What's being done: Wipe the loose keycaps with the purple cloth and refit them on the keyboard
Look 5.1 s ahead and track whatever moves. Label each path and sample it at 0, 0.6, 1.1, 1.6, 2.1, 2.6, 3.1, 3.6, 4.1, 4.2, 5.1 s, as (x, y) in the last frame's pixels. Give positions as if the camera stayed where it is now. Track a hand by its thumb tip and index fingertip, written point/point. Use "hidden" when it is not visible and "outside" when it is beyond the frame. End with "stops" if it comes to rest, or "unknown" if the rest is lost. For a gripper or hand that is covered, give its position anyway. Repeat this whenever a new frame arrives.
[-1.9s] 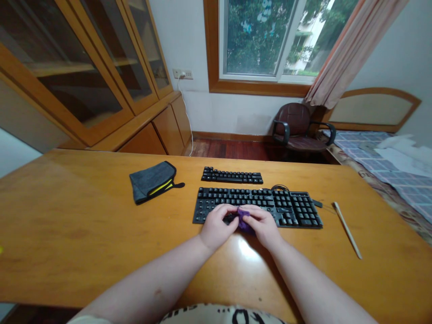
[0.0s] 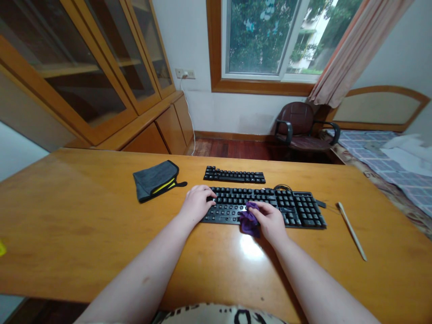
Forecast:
small black keycap: hidden hidden hidden (213, 168) (226, 162) (244, 202) (247, 208) (245, 208) (243, 207) (243, 207) (246, 211)
left hand: (215, 202)/(216, 198) (217, 213)/(218, 198) (218, 199)/(218, 196) (214, 165)/(213, 165) (227, 163)/(227, 162) (245, 208)/(245, 199) (247, 213)/(247, 206) (245, 213)/(246, 207) (246, 213)/(242, 204) (245, 213)/(242, 204) (247, 217)/(248, 210)
right hand: (249, 208)/(249, 204) (249, 208)/(248, 204) (249, 208)/(247, 204) (249, 209)/(247, 205) (250, 208)/(248, 204) (249, 209)/(247, 198) (251, 209)/(248, 209) (248, 211)/(245, 208) (261, 202)/(251, 201) (255, 206)/(247, 201) (253, 205)/(252, 209)

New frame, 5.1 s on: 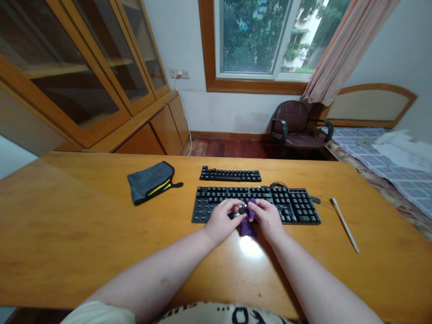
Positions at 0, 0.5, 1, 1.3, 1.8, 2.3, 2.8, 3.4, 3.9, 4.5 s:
small black keycap: (242, 210) (234, 202) (231, 201) (224, 196) (204, 197) (205, 199) (205, 198) hidden hidden hidden
left hand: (243, 215)/(244, 208) (233, 206)/(236, 203) (231, 205)/(232, 199) (222, 199)/(223, 194) (203, 200)/(204, 195) (205, 202)/(205, 198) (206, 201)/(206, 197) (205, 198)/(206, 197) (206, 199)/(206, 198) (208, 204)/(205, 204)

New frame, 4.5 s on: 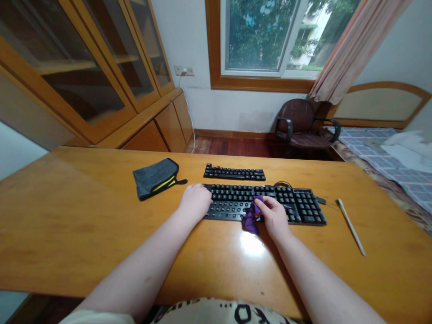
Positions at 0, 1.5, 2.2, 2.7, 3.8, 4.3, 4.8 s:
purple cloth: (252, 216) (252, 216) (252, 213) (250, 213) (251, 211) (250, 202) (249, 201)
black keycap: (209, 165) (210, 164) (234, 177) (250, 200) hidden hidden hidden
left hand: (212, 201)/(208, 201) (211, 164)/(208, 165) (235, 180)/(235, 173) (251, 206)/(251, 197) (252, 215)/(253, 214) (249, 208)/(251, 207) (255, 210)/(253, 211)
right hand: (256, 200)/(255, 201) (255, 201)/(254, 202) (259, 198)/(255, 196) (259, 201)/(255, 194) (253, 205)/(249, 205) (256, 209)/(250, 201) (254, 211)/(252, 203)

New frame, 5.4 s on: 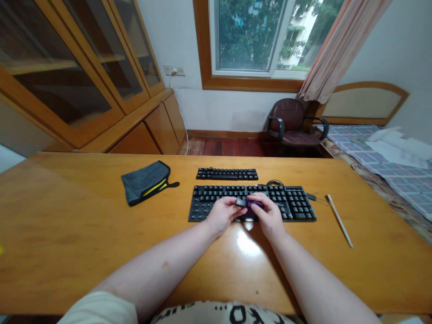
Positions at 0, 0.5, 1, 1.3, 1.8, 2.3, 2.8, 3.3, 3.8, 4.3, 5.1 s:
purple cloth: (252, 210) (253, 210) (246, 213) stops
black keycap: (240, 202) (243, 202) (242, 201) (241, 199) (195, 191) (196, 193) (196, 197) (195, 198) (196, 198) (196, 199) hidden
left hand: (243, 206)/(243, 204) (244, 208)/(243, 196) (240, 206)/(242, 199) (240, 204)/(243, 198) (193, 190)/(196, 189) (194, 194)/(197, 193) (195, 197)/(197, 195) (197, 198)/(197, 196) (195, 204)/(199, 199) (195, 205)/(199, 199) (203, 169)/(201, 170)

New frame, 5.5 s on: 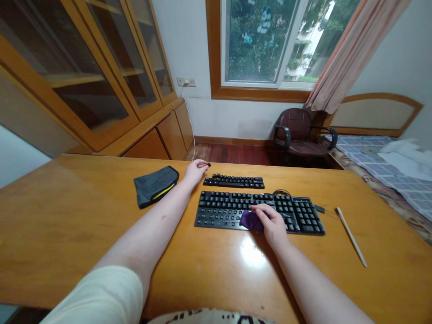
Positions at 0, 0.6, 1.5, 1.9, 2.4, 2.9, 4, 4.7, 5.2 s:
purple cloth: (250, 221) (250, 211) (249, 220) (247, 219) (250, 219) (250, 217) (251, 224) (254, 215) (253, 215)
wide black keycap: (207, 165) (236, 208) (242, 217) (242, 216) (241, 214) (237, 215) (242, 222) (233, 208) (223, 203)
left hand: (209, 167)/(209, 164) (234, 211)/(233, 203) (241, 221)/(243, 214) (240, 224)/(246, 218) (242, 221)/(241, 210) (239, 220)/(238, 209) (240, 225)/(240, 217) (234, 214)/(230, 206) (223, 203)/(228, 203)
right hand: (257, 210)/(252, 209) (253, 214)/(254, 202) (249, 217)/(245, 212) (246, 220)/(242, 214) (249, 213)/(246, 209) (255, 210)/(249, 202) (248, 217)/(247, 212) (258, 207)/(257, 202) (258, 207)/(257, 202)

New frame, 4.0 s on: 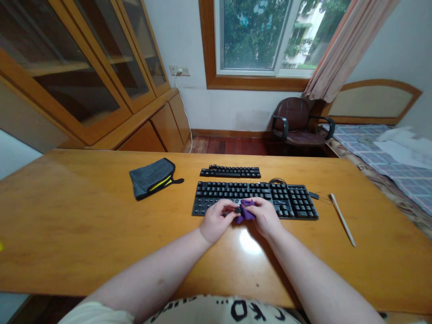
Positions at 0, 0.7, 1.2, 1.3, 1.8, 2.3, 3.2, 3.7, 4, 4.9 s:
purple cloth: (246, 212) (250, 203) stops
wide black keycap: (238, 210) (228, 197) (219, 193) (217, 192) (200, 196) (198, 198) hidden hidden hidden hidden
left hand: (236, 213)/(236, 206) (230, 203)/(226, 195) (218, 193)/(224, 192) (216, 191)/(222, 191) (200, 197)/(201, 196) (198, 200)/(198, 199) (208, 206)/(201, 207) (207, 168)/(206, 169) (210, 165)/(209, 168) (213, 166)/(212, 167)
right hand: (244, 205)/(243, 201) (253, 195)/(253, 191) stops

